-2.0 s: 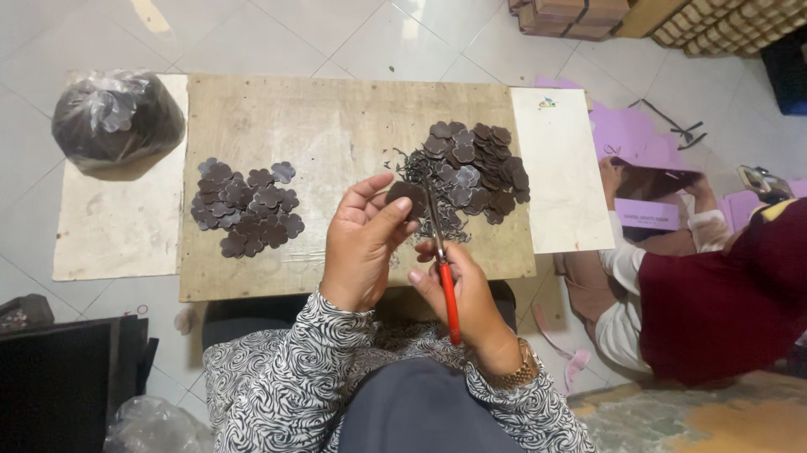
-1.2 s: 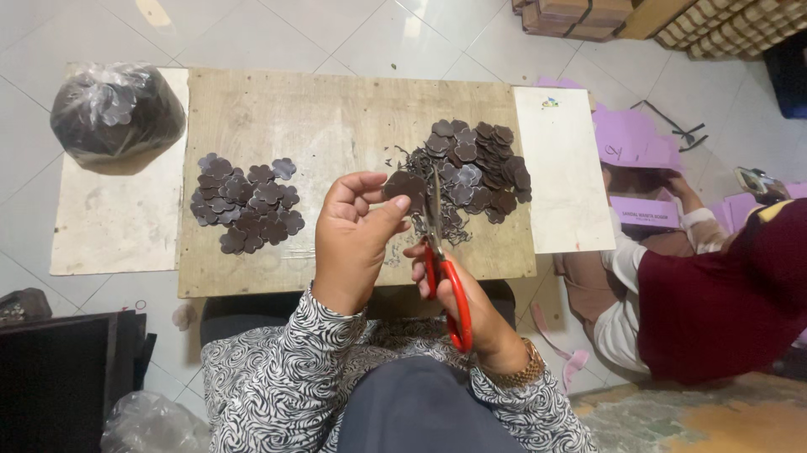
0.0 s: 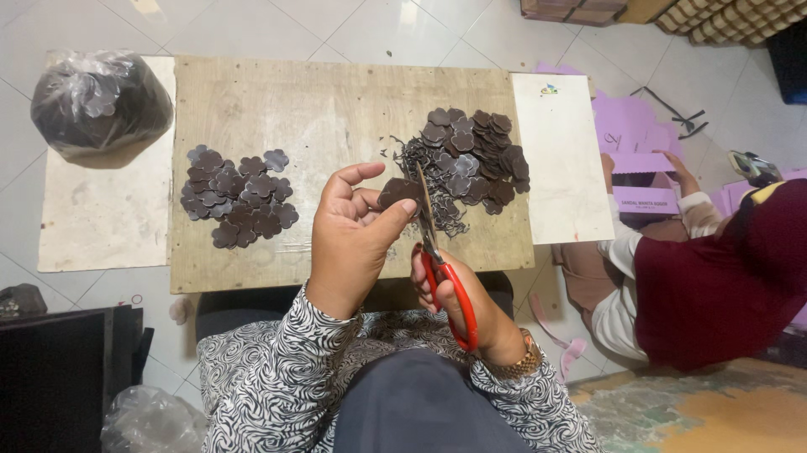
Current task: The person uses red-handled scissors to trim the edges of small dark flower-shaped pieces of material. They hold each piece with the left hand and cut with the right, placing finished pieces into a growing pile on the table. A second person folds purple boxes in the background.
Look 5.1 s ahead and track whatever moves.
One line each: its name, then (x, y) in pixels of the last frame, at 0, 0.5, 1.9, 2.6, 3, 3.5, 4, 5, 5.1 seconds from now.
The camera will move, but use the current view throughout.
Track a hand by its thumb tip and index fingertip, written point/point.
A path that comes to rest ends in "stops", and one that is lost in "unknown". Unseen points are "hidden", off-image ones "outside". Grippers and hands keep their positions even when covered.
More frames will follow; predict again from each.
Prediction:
dark brown flower-shaped piece: (401, 198) (396, 200) (399, 201) (396, 203) (398, 206) (401, 210) (402, 217) (411, 218) (410, 220)
left hand: (407, 205)/(382, 167) (402, 210)/(377, 166) (399, 210)/(367, 162) (394, 211)/(356, 157) (397, 213)/(360, 159) (402, 220)/(393, 194) (408, 219)/(404, 219) stops
right hand: (449, 287)/(419, 284) (438, 279)/(426, 288) (438, 280)/(420, 288) (431, 280)/(418, 288) (436, 286)/(415, 287) (437, 287)/(409, 283) (441, 286)/(410, 285) (443, 279)/(405, 276) (441, 284)/(400, 272)

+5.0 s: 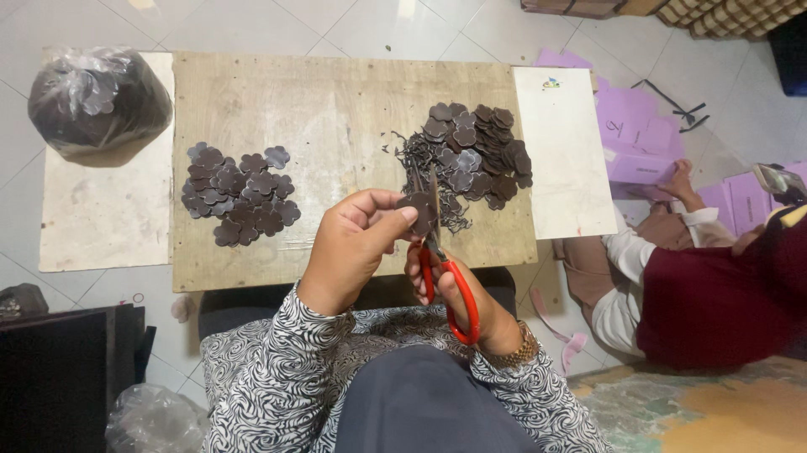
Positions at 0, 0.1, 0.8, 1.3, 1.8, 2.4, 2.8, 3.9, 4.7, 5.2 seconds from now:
dark brown flower-shaped piece: (416, 214) (415, 216) (418, 222) (413, 221) (407, 219) (394, 214) (387, 206) stops
left hand: (406, 214)/(411, 210) (406, 213)/(411, 209) (413, 222)/(414, 221) (409, 221)/(410, 218) (401, 216)/(407, 212) (392, 208)/(395, 205) (391, 210)/(395, 190) (402, 203)/(399, 204) stops
right hand: (450, 276)/(410, 272) (448, 281)/(405, 269) (446, 281)/(401, 263) (437, 273)/(418, 280) (434, 273)/(418, 281) (426, 272)/(420, 286) (426, 269)/(410, 273) stops

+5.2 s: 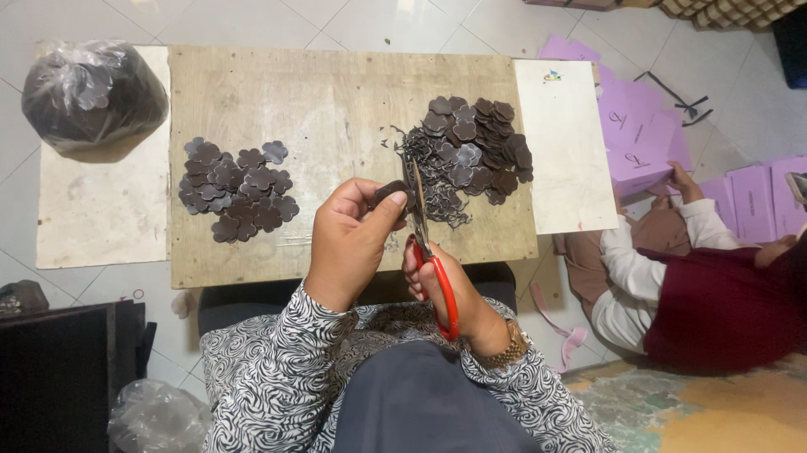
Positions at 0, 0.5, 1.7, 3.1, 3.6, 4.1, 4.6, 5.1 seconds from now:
dark brown flower-shaped piece: (392, 198) (387, 192) (384, 201) (385, 199) (390, 203) (394, 205) (395, 210) (402, 214)
left hand: (398, 197)/(397, 198) (389, 193)/(393, 184) (389, 205)/(372, 175) (383, 204)/(363, 175) (388, 207)/(369, 179) (394, 209)/(384, 201) (395, 212)/(391, 204) (398, 214)/(400, 212)
right hand: (424, 264)/(409, 272) (424, 261)/(410, 271) (422, 271)/(417, 283) (422, 272)/(416, 286) (424, 277)/(412, 284) (425, 280)/(404, 284) (431, 281)/(400, 285) (434, 279)/(400, 282)

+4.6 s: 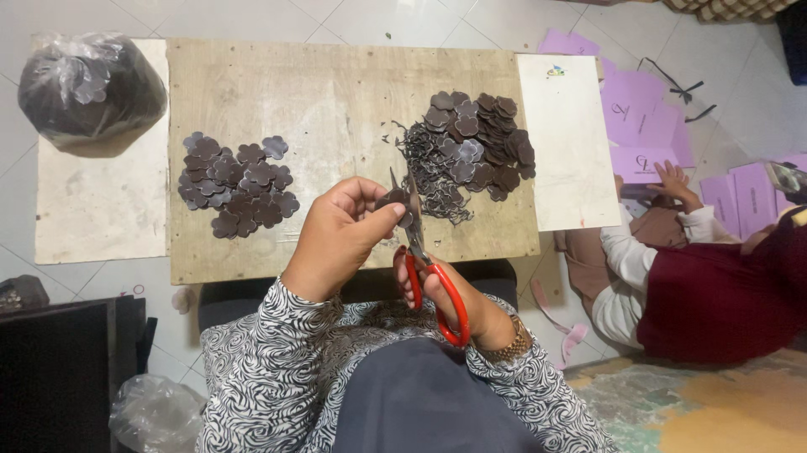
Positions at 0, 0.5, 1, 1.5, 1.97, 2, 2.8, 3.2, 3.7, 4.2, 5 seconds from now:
red-handled scissors: (421, 255) (423, 254) (427, 252) (432, 253) (440, 257) (440, 256) (426, 256) stops
dark brown flower-shaped piece: (396, 208) (403, 212) (405, 210) (408, 217) (418, 218) (418, 217) (400, 213) (399, 215) stops
left hand: (396, 209)/(392, 201) (399, 211)/(401, 209) (403, 211)/(407, 212) (406, 218)/(400, 209) (405, 229)/(408, 226) (404, 229)/(408, 226) (397, 209)/(401, 209) (397, 213)/(401, 215) (399, 214)/(403, 217) (400, 218)/(399, 222) (405, 216)/(406, 224)
right hand: (432, 280)/(401, 283) (435, 278)/(400, 280) (436, 275)/(398, 270) (443, 289)/(401, 251) (440, 297)/(407, 260) (440, 296)/(407, 260) (432, 288)/(396, 252) (434, 288)/(398, 277) (429, 268)/(399, 265) (427, 279)/(397, 276) (433, 278)/(392, 260)

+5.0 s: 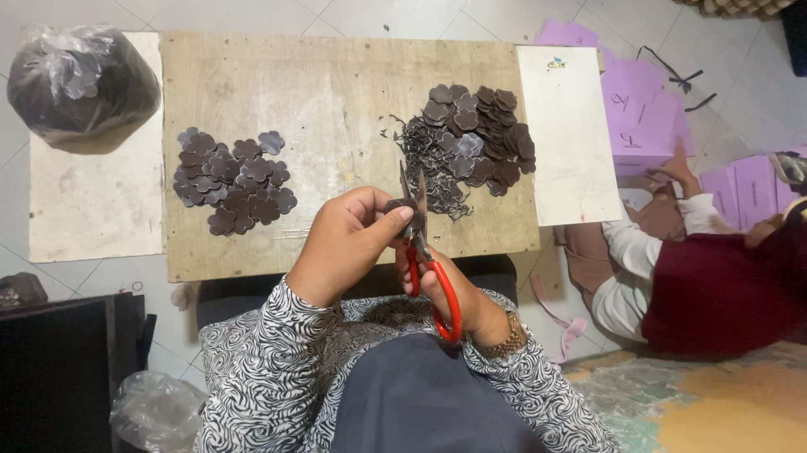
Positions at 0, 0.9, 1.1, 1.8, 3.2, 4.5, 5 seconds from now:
dark brown flower-shaped piece: (402, 215) (404, 218) (407, 220) (398, 216) (385, 199) (399, 193) (401, 190)
left hand: (404, 212)/(405, 220) (408, 216)/(408, 223) (407, 219)/(408, 225) (402, 212)/(405, 219) (388, 207)/(380, 179) (402, 206)/(394, 187) (405, 203)/(409, 209)
right hand: (432, 275)/(391, 257) (435, 274)/(402, 274) (441, 277)/(403, 276) (426, 268)/(410, 276) (419, 276)/(403, 274) (429, 263)/(411, 276) (432, 268)/(404, 275)

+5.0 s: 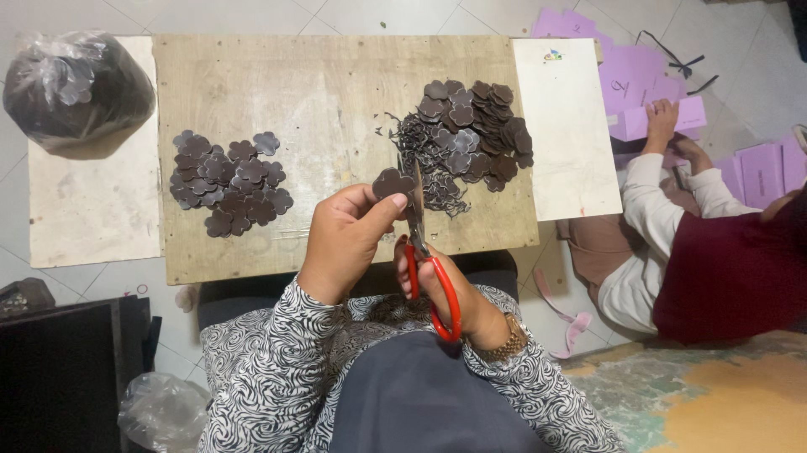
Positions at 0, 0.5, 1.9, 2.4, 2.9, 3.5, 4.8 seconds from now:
dark brown flower-shaped piece: (393, 187) (393, 188) (386, 194) (394, 193) (394, 195) (388, 195) (396, 209)
left hand: (398, 200)/(403, 206) (397, 199)/(400, 205) (386, 209)/(383, 216) (390, 208)/(394, 213) (390, 214)/(391, 218) (386, 209)/(385, 213) (394, 212)/(400, 211)

